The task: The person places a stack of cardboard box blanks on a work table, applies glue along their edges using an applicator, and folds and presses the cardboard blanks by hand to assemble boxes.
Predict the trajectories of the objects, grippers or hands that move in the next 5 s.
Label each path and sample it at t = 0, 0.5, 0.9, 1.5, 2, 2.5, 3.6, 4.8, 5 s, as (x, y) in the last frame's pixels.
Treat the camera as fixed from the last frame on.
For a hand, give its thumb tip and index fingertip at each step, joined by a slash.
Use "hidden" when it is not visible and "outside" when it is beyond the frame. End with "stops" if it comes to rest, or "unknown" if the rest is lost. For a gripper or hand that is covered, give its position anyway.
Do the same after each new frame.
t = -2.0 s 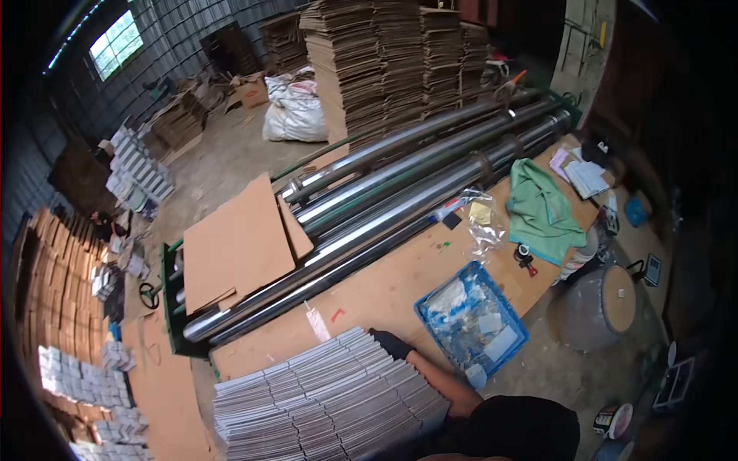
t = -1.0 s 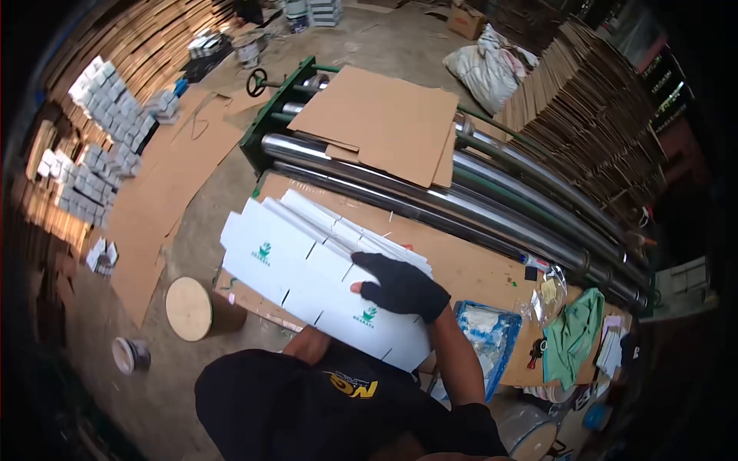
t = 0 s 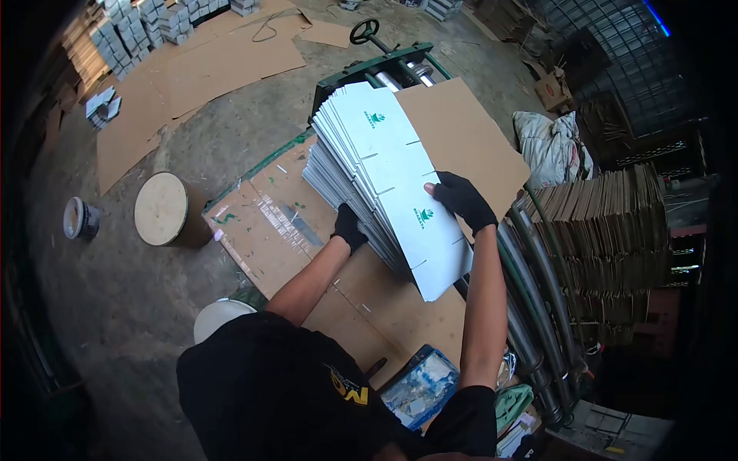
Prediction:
left hand: (350, 194)/(369, 190) (290, 259)/(288, 256) (273, 263)/(267, 255) (251, 193)/(239, 184) (251, 192)/(240, 185) (246, 193)/(240, 190) stops
right hand: (428, 187)/(432, 185) (417, 315)/(423, 309) (342, 317)/(358, 312) (342, 308)/(359, 308) (342, 312)/(359, 308) (342, 309)/(353, 310) (423, 276)/(450, 276) (414, 287)/(432, 291) (399, 285)/(419, 300)

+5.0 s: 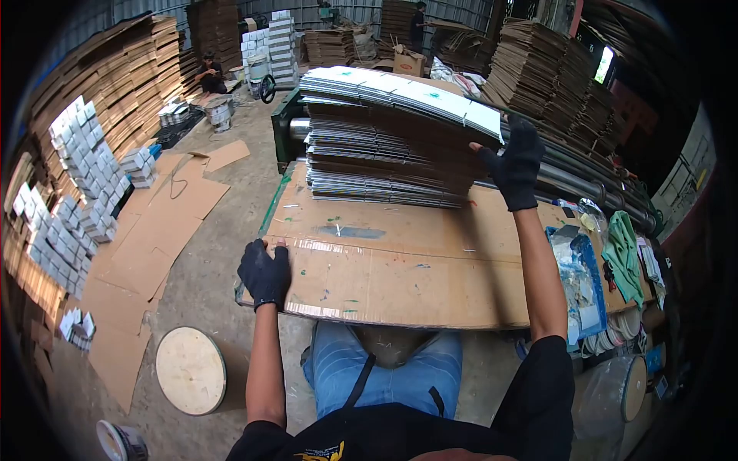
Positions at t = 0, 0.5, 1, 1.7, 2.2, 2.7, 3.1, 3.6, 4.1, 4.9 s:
small bundle of brown-backed box blanks: hidden (388, 87) (409, 95) (408, 58) (387, 273) (402, 274) (404, 271) (391, 267) (422, 276) (413, 276)
left hand: (279, 241)/(263, 244) (279, 241)/(265, 246) (281, 243)/(266, 247) (279, 242)/(265, 247) (265, 260)/(235, 245) (291, 244)/(261, 243) (289, 249)/(275, 252) (370, 274)/(323, 207) (387, 293)/(375, 257) (408, 264)/(376, 268)
right hand: (480, 139)/(501, 117) (443, 124)/(447, 101) (453, 128)/(454, 108) (487, 111)/(493, 87) (455, 273)/(448, 241) (514, 249)/(526, 233) (494, 234)/(489, 234) (483, 232)/(479, 236) (472, 252)/(488, 234) (435, 283)/(440, 250)

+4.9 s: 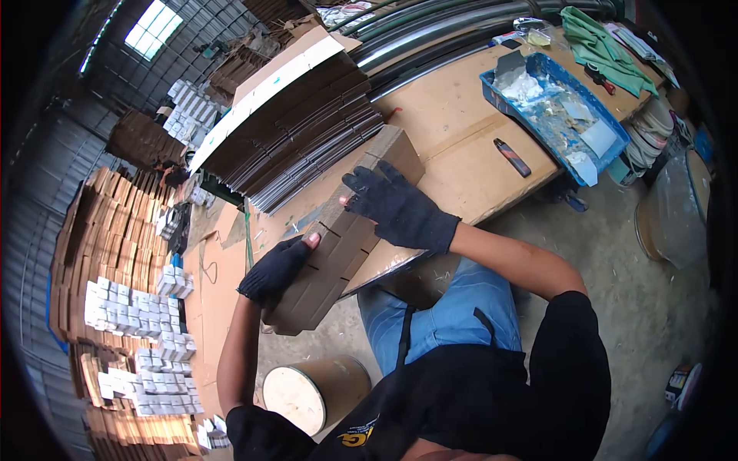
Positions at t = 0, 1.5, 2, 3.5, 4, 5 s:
tall stack of white printed box blanks: (291, 127) (291, 127) (291, 127) (320, 110) (345, 92) (396, 70)
small bundle of brown-backed box blanks: (340, 234) (323, 255) (272, 326) (280, 383) (280, 380) (265, 293)
left hand: (316, 233)/(316, 246) (301, 298)/(287, 269) (263, 372)/(250, 356) (273, 434)/(267, 422) (278, 434)/(267, 422) (250, 349)/(237, 333)
right hand: (374, 222)/(340, 198) (406, 150)/(407, 131) (289, 215)/(282, 206) (283, 189)/(283, 189) (306, 170)/(306, 169) (332, 163)/(318, 160)

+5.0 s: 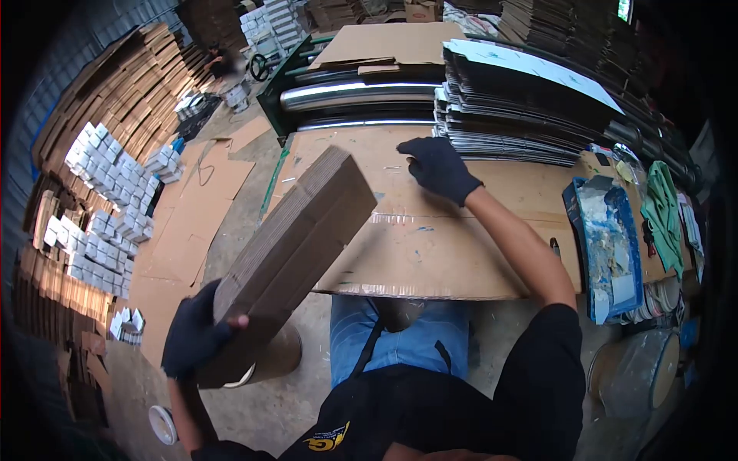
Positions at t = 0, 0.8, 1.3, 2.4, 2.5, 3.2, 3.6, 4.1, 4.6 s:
small bundle of brown-backed box blanks: (288, 263) (379, 248) (383, 246) stops
left hand: (245, 318)/(233, 287) (357, 266)/(350, 231) (360, 233)/(351, 239) (357, 230)/(344, 236) (357, 232)/(348, 239) (363, 233)/(347, 239) (359, 232)/(344, 240) (366, 222)/(356, 228) (365, 224)/(353, 225)
right hand: (416, 165)/(404, 153) (396, 257)/(394, 221) (400, 239)/(389, 217) (398, 230)/(385, 213) (398, 230)/(385, 213) (394, 232)/(384, 216) (391, 232)/(383, 220) (394, 232)/(388, 217) (397, 229)/(390, 214)

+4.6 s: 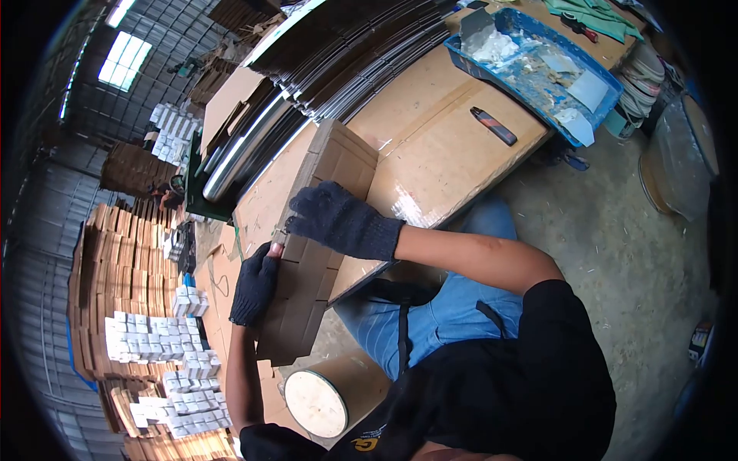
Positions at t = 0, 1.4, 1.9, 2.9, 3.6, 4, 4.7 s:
left hand: (277, 246)/(283, 250) (278, 232)/(285, 239) (280, 221)/(287, 227) (278, 223)/(296, 232) (280, 221)/(289, 224) (281, 219)/(292, 220) (279, 217)/(287, 228)

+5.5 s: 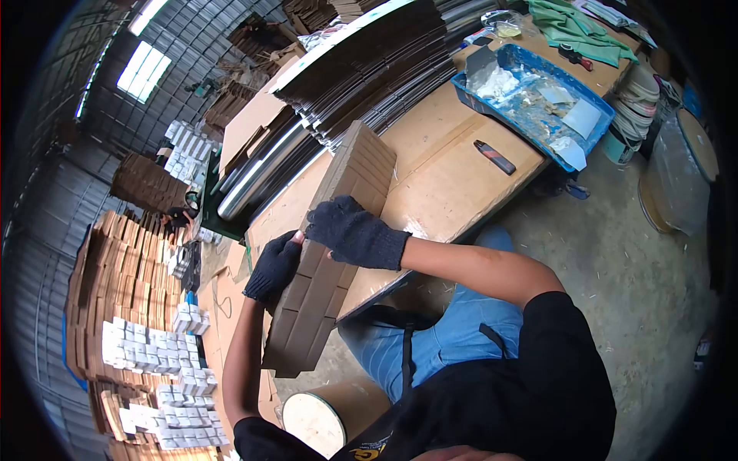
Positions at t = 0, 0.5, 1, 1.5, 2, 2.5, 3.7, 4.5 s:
small bundle of brown-backed box blanks: (326, 254) (326, 256) (327, 248) (330, 245) (336, 245) stops
black and red vape pen: (495, 157) (495, 157) (495, 157) (493, 155) (466, 276) (441, 347) (445, 321) (426, 267)
left hand: (299, 233)/(305, 241) (302, 231)/(305, 247) (318, 259)/(308, 226) (316, 258)/(310, 235) (319, 260)/(306, 235) (313, 263)/(304, 235) (318, 261)/(311, 230) (317, 262)/(302, 233)
right hand: (325, 248)/(315, 236) (328, 255)/(310, 231) (378, 206)/(376, 171) (493, 161)/(503, 153) (478, 267)/(447, 269) (481, 337)/(424, 314) (497, 326)/(423, 284) (437, 286)/(420, 248)

